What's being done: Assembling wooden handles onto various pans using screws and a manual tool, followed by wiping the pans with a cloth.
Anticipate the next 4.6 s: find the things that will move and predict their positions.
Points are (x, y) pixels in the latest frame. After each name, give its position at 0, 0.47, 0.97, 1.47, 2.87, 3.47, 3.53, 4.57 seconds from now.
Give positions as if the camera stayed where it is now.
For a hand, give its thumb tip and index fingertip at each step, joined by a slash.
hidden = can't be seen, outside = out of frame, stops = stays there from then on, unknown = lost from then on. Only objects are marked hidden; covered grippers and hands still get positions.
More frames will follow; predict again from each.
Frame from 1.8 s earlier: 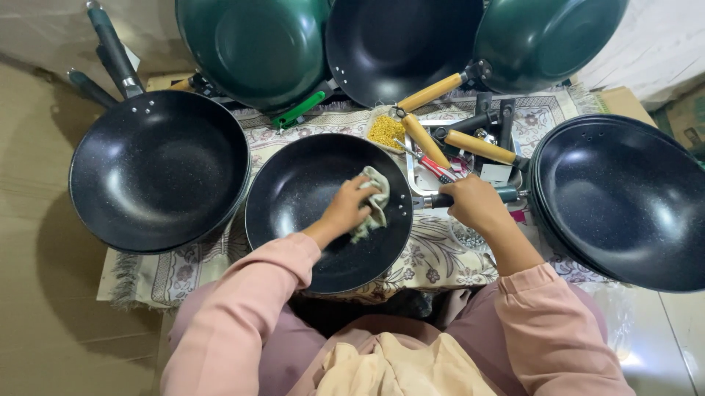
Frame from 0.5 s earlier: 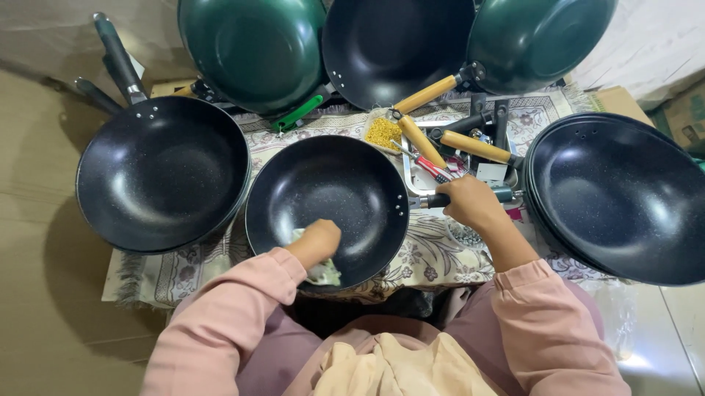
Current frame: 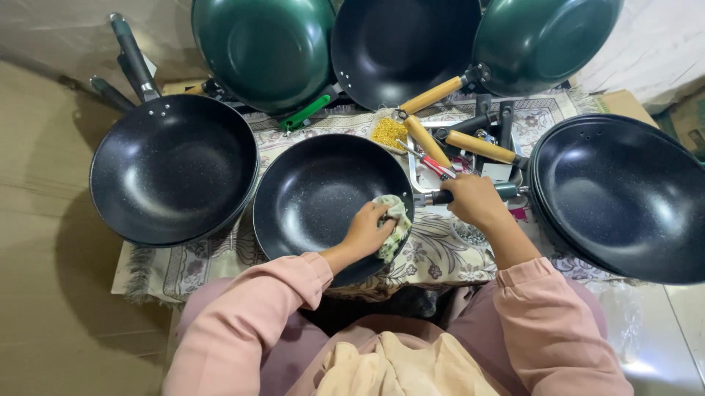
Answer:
green wok with black interior and dark handle: (333, 210) (331, 203) (325, 195) (343, 212) (330, 191) (331, 187) (334, 187) (316, 189)
stained pale wiping cloth: (393, 224) (399, 201) (391, 186) (349, 175) (318, 133) (325, 136) (315, 132) (377, 164)
left hand: (392, 223)/(389, 210) (414, 222)/(399, 196) (397, 206)/(391, 188) (359, 194)/(363, 176) (332, 153)/(349, 147) (340, 160)/(353, 152) (327, 156)/(339, 143) (390, 203)/(410, 194)
right hand: (454, 208)/(443, 190) (445, 196)/(443, 173) (436, 172)/(438, 156) (421, 147)/(413, 136) (400, 127)/(410, 159) (403, 132)/(407, 160) (403, 130)/(408, 159) (392, 162)/(393, 155)

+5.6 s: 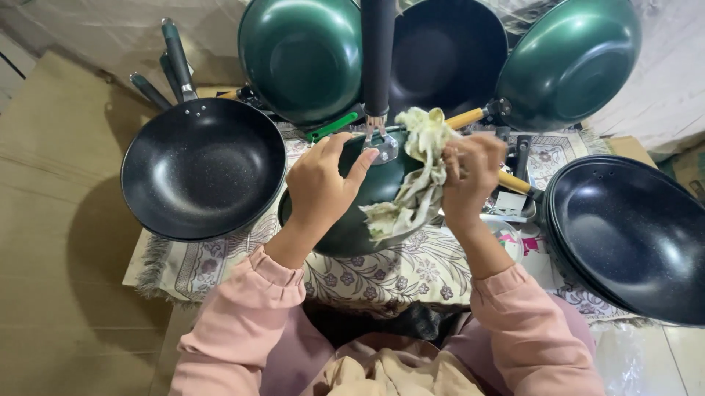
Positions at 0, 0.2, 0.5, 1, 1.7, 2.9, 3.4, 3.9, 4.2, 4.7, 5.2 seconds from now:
green wok with black interior and dark handle: (358, 198) (358, 198) (365, 189) (360, 185) (356, 180) (356, 184) stops
stained pale wiping cloth: (416, 176) (395, 176) (376, 184) (430, 165) (367, 178) (399, 162) (399, 169) (403, 170) (359, 182) (374, 177) (411, 194)
left hand: (378, 150)/(353, 138) (374, 148)/(348, 136) (361, 156)/(348, 135) (354, 139)/(329, 132) (346, 133)/(323, 124) (355, 137)/(332, 128) (361, 139)/(338, 129) (361, 141)/(341, 130) (335, 144)/(337, 125) (338, 141)/(339, 131) (338, 134)/(334, 125)
right hand: (446, 141)/(447, 141) (406, 172)/(411, 151) (357, 208)/(372, 176) (433, 155)/(428, 152) (340, 218)/(350, 177) (409, 149)/(404, 121) (403, 160)/(406, 135) (410, 153)/(413, 130) (339, 209)/(339, 179) (365, 200)/(362, 174) (413, 176)/(406, 160)

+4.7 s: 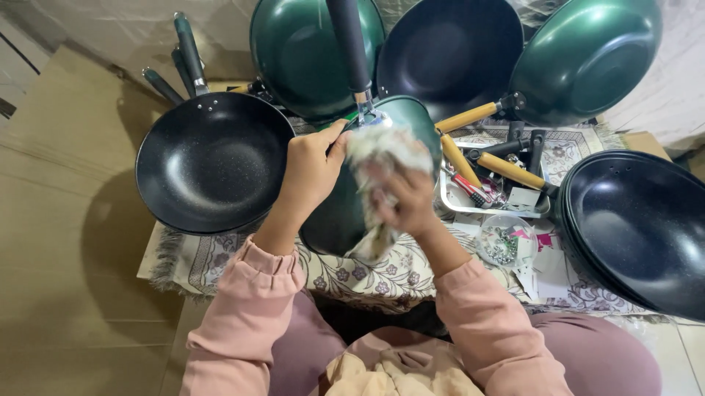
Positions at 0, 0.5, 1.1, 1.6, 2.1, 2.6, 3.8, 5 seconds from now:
green wok with black interior and dark handle: (368, 178) (367, 179) (370, 178) (375, 174) (371, 181) (380, 183) (386, 188) (391, 189)
stained pale wiping cloth: (382, 171) (418, 189) (383, 248) (355, 221) (393, 164) (433, 181) (430, 252) hidden
left hand: (347, 134)/(347, 124) (346, 126)/(342, 118) (350, 121)/(344, 113) (350, 126)/(347, 119) (361, 137)/(360, 124) (367, 140)/(366, 127) (364, 148)/(346, 110) (387, 160)/(336, 119)
right hand: (373, 193)/(370, 168) (420, 170)/(413, 155) (382, 231)/(403, 197) (334, 255)/(326, 237) (391, 180)/(381, 148) (428, 149)/(435, 125) (431, 217)/(425, 198) (392, 256)/(409, 165)

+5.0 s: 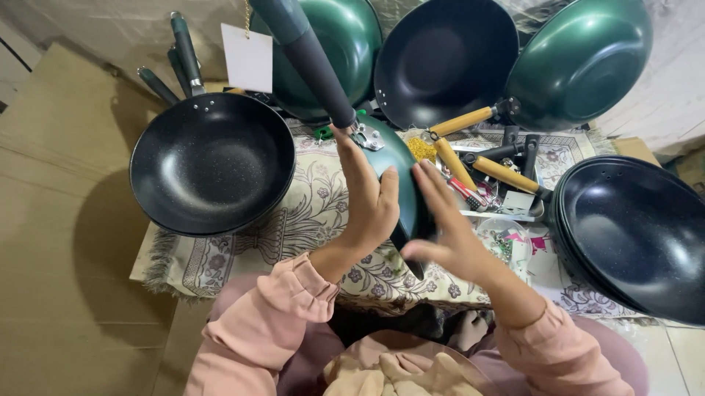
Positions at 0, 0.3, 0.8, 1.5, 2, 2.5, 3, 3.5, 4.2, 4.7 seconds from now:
green wok with black interior and dark handle: (394, 192) (396, 190) (406, 181) (399, 179) (401, 178) (364, 150) (241, 130) (193, 154) (205, 167) (205, 160)
left hand: (391, 164)/(342, 123) (420, 172)/(353, 118) (362, 145)/(355, 125) (336, 151)/(328, 150) (333, 165)/(329, 177) (282, 136)/(276, 141) (160, 144)/(137, 144) (113, 170)/(94, 176) (122, 177)/(115, 172) (140, 179)/(125, 162)
right hand: (395, 259)/(413, 169) (434, 241)/(430, 167) (474, 189)/(464, 156) (467, 187)/(468, 182) (459, 190)/(466, 193) (436, 170)/(452, 169) (339, 143)/(348, 127) (278, 145)/(281, 126) (274, 151)/(275, 134) (273, 159)/(283, 123)

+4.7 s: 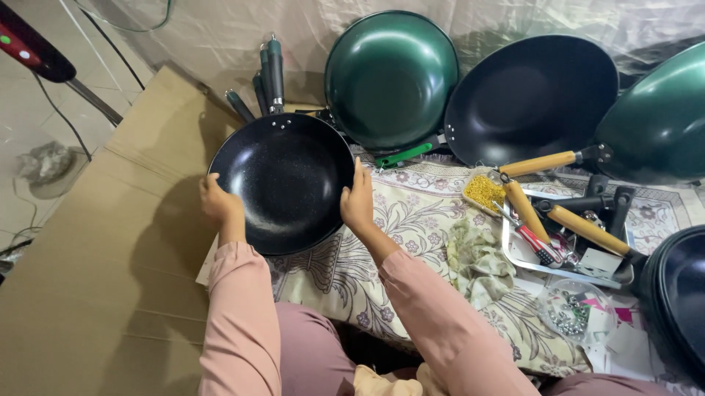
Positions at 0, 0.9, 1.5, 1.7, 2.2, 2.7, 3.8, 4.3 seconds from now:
black wok without a handle: (685, 303) (685, 303) (685, 303) (685, 303) outside outside outside (567, 191)
left hand: (225, 193)/(218, 178) (466, 226)/(471, 222) (693, 302)/(665, 299) outside/(672, 317) (689, 310)/(668, 308) (677, 311)/(688, 307) (621, 216)/(616, 202) (453, 197)/(452, 191)
right hand: (344, 189)/(359, 157) (468, 247)/(465, 233) outside outside outside outside outside (657, 238)/(684, 223)

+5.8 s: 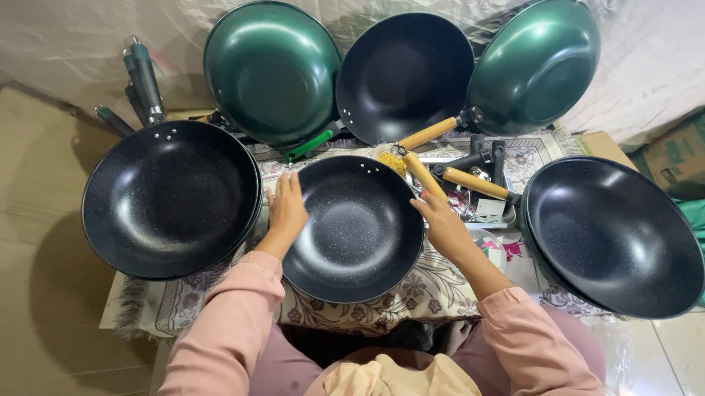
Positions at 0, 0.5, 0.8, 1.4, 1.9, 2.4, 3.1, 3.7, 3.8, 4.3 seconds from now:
left hand: (295, 202)/(293, 174) (403, 278)/(397, 253) (397, 286)/(397, 252) (370, 294)/(377, 266) (384, 289)/(375, 274) (382, 285)/(371, 281) (397, 284)/(394, 255) (412, 269)/(403, 245) (415, 247)/(413, 226) (438, 194)/(439, 187)
right hand: (435, 220)/(412, 200) (426, 228)/(412, 225) (408, 278)/(406, 269) (424, 246)/(404, 241) (401, 266)/(386, 268) (411, 250)/(396, 249) (407, 251)/(394, 247) (441, 207)/(424, 203) (454, 203)/(444, 194) (445, 215)/(452, 200)

